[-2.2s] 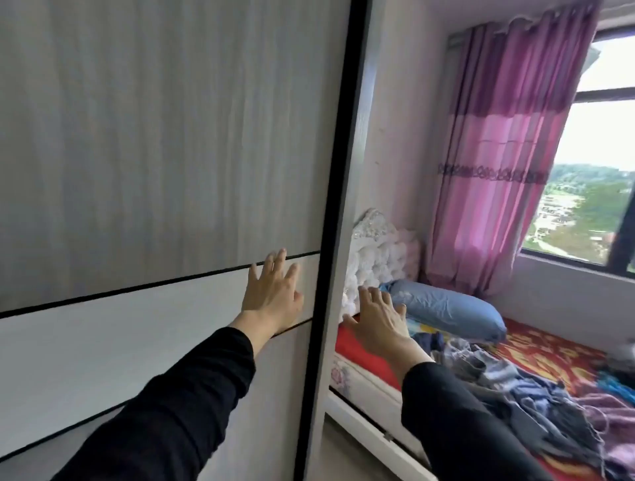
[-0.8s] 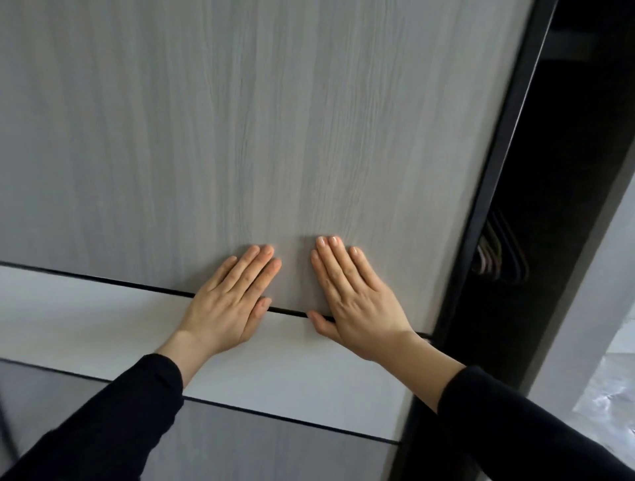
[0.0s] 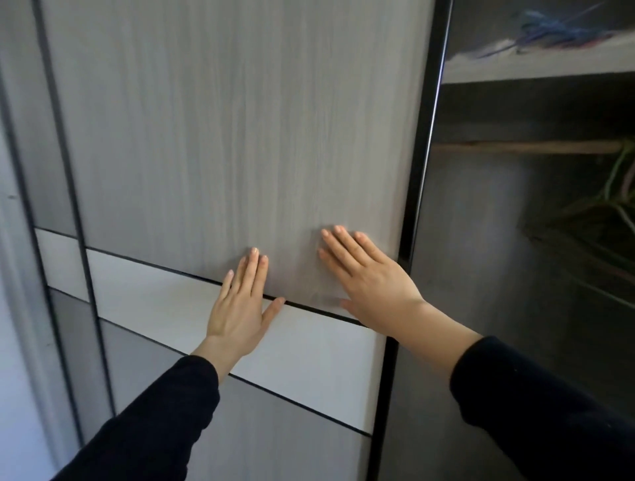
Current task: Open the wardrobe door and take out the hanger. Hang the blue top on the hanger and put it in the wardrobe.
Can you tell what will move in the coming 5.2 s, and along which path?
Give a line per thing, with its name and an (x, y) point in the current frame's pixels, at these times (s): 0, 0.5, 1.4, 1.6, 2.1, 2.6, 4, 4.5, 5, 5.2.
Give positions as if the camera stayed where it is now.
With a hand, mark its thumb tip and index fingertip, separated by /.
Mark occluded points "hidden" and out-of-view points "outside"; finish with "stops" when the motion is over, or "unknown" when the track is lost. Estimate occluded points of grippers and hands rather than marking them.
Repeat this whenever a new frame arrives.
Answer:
grey sliding wardrobe door: (238, 218) (147, 205) (95, 199) (106, 196) hidden hidden hidden hidden hidden hidden
light green wire hanger: hidden hidden hidden hidden (589, 199) (589, 199) (534, 161) outside hidden hidden
left hand: (280, 295)/(257, 255) (242, 303)/(202, 251) (185, 278)/(161, 241) (214, 278)/(203, 236) (378, 279)/(368, 226) (519, 188)/(520, 141) (487, 174)/(494, 137) (602, 299)/(624, 303) unknown
right hand: (337, 290)/(322, 238) (246, 267)/(233, 224) (210, 252)/(190, 230) (249, 265)/(236, 237) (462, 262)/(463, 224) (606, 234)/(614, 205) (564, 189)/(557, 188) outside unknown

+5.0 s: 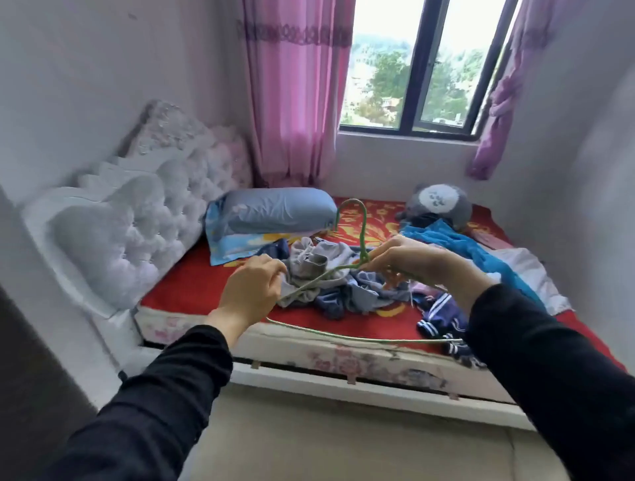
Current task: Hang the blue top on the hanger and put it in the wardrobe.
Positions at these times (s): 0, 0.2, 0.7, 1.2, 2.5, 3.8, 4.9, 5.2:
light green wire hanger: (357, 266) (434, 268) (500, 274) (549, 262) (557, 240) (527, 159) (524, 179) (527, 176)
blue top: (461, 248) (461, 248) (461, 248) (461, 248) (487, 239) (480, 214) (459, 237) (461, 235)
left hand: (275, 272)/(283, 269) (360, 269)/(365, 265) (430, 256)/(431, 255) (487, 257)/(488, 255) (509, 225)/(508, 223) (522, 151)/(519, 156) (478, 162)/(477, 161) (476, 161)/(479, 158)
right hand: (362, 272)/(363, 277) (437, 270)/(444, 280) (499, 267)/(506, 276) (552, 254)/(549, 260) (550, 236)/(554, 237) (522, 144)/(521, 145) (531, 175)/(536, 180) (532, 170)/(538, 176)

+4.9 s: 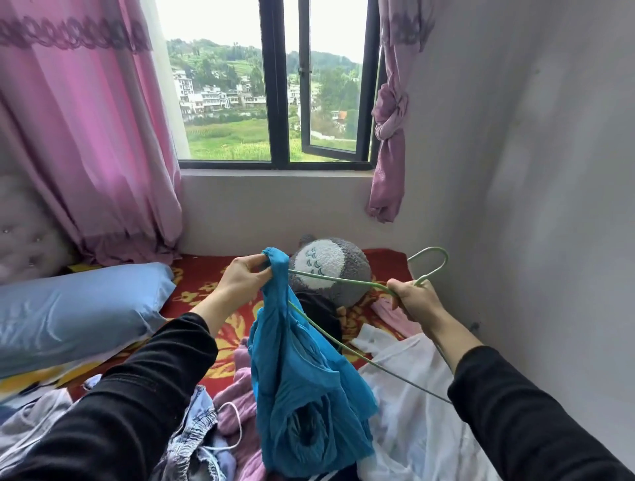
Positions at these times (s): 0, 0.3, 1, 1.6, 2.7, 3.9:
light green wire hanger: (382, 288) (386, 279) (337, 268) (300, 256) (284, 295) hidden
blue top: (303, 382) (302, 384) (307, 398) (288, 400) (310, 379) outside
left hand: (277, 268)/(281, 261) (267, 268)/(273, 262) (293, 271)/(286, 287) (261, 271)/(255, 286) (242, 286)/(227, 316) unknown
right hand: (388, 285)/(393, 306) (389, 275)/(395, 296) (359, 286)/(364, 281) (332, 419)/(332, 419) (389, 310)/(395, 322) outside

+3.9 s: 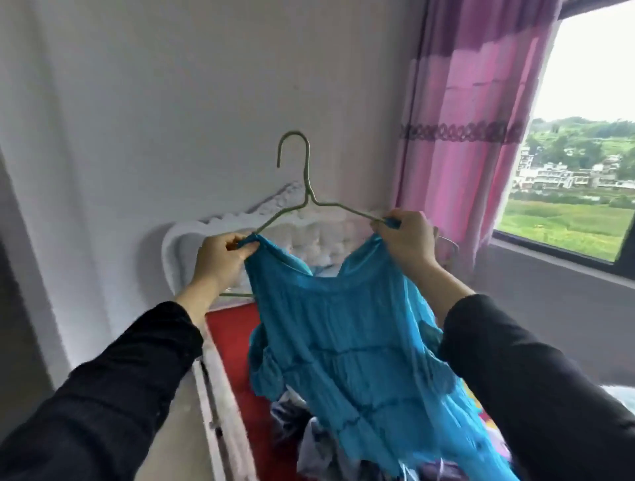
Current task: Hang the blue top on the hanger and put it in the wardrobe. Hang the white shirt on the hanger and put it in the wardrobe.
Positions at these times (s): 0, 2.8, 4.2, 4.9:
light green wire hanger: (310, 202) outside outside hidden
blue top: (357, 357) outside outside outside
left hand: (258, 244)/(256, 244) outside outside outside
right hand: (374, 222)/(377, 231) outside outside outside

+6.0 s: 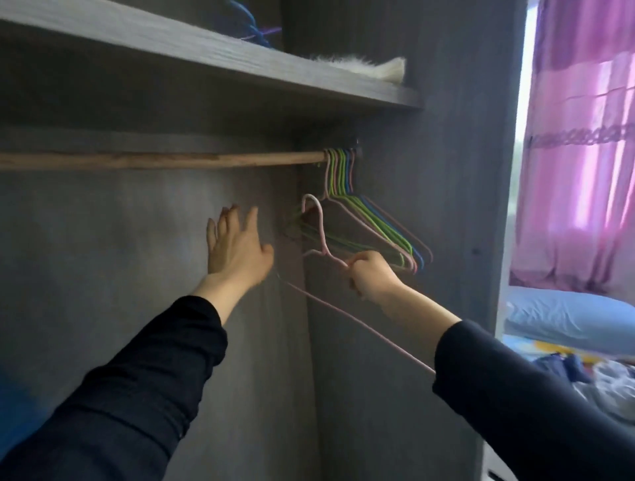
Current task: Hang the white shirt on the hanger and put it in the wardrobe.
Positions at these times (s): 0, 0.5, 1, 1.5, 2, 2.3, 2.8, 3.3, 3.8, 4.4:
pink wire hanger: (327, 255) outside outside outside outside hidden outside hidden outside outside
left hand: (265, 241)/(249, 202) (511, 458)/(498, 432) outside outside outside outside outside outside outside outside
right hand: (353, 271)/(342, 276) outside outside outside outside unknown

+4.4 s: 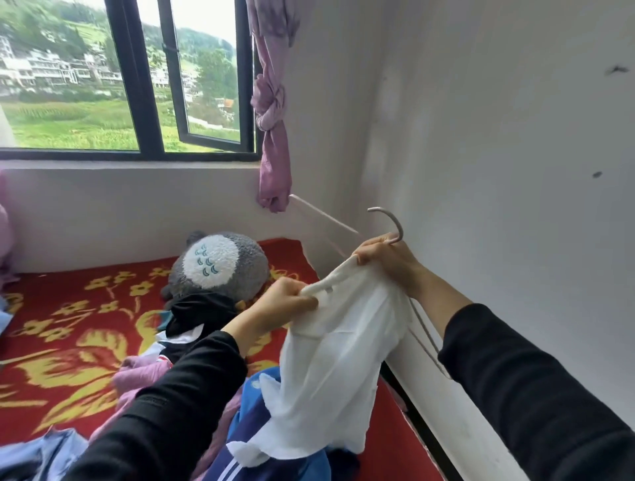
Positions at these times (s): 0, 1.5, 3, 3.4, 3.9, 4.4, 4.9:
pink wire hanger: (362, 238) (312, 243) (319, 295) (267, 322) (249, 312) (228, 354) (188, 329)
sheer white shirt: (332, 362) (243, 358) (229, 425) (230, 431) (228, 430) (228, 438) (219, 423)
left hand: (314, 307)/(315, 311) (185, 258)/(159, 256) (169, 288)/(164, 308) (214, 300)/(206, 298) (221, 322)/(217, 311) (181, 320)/(203, 322) (131, 318)/(150, 314)
right hand: (359, 259)/(356, 262) (302, 243)/(306, 255) (323, 307)/(306, 300) (271, 329)/(266, 332) (246, 321)/(248, 315) (251, 374)/(244, 360) (253, 341)/(263, 348)

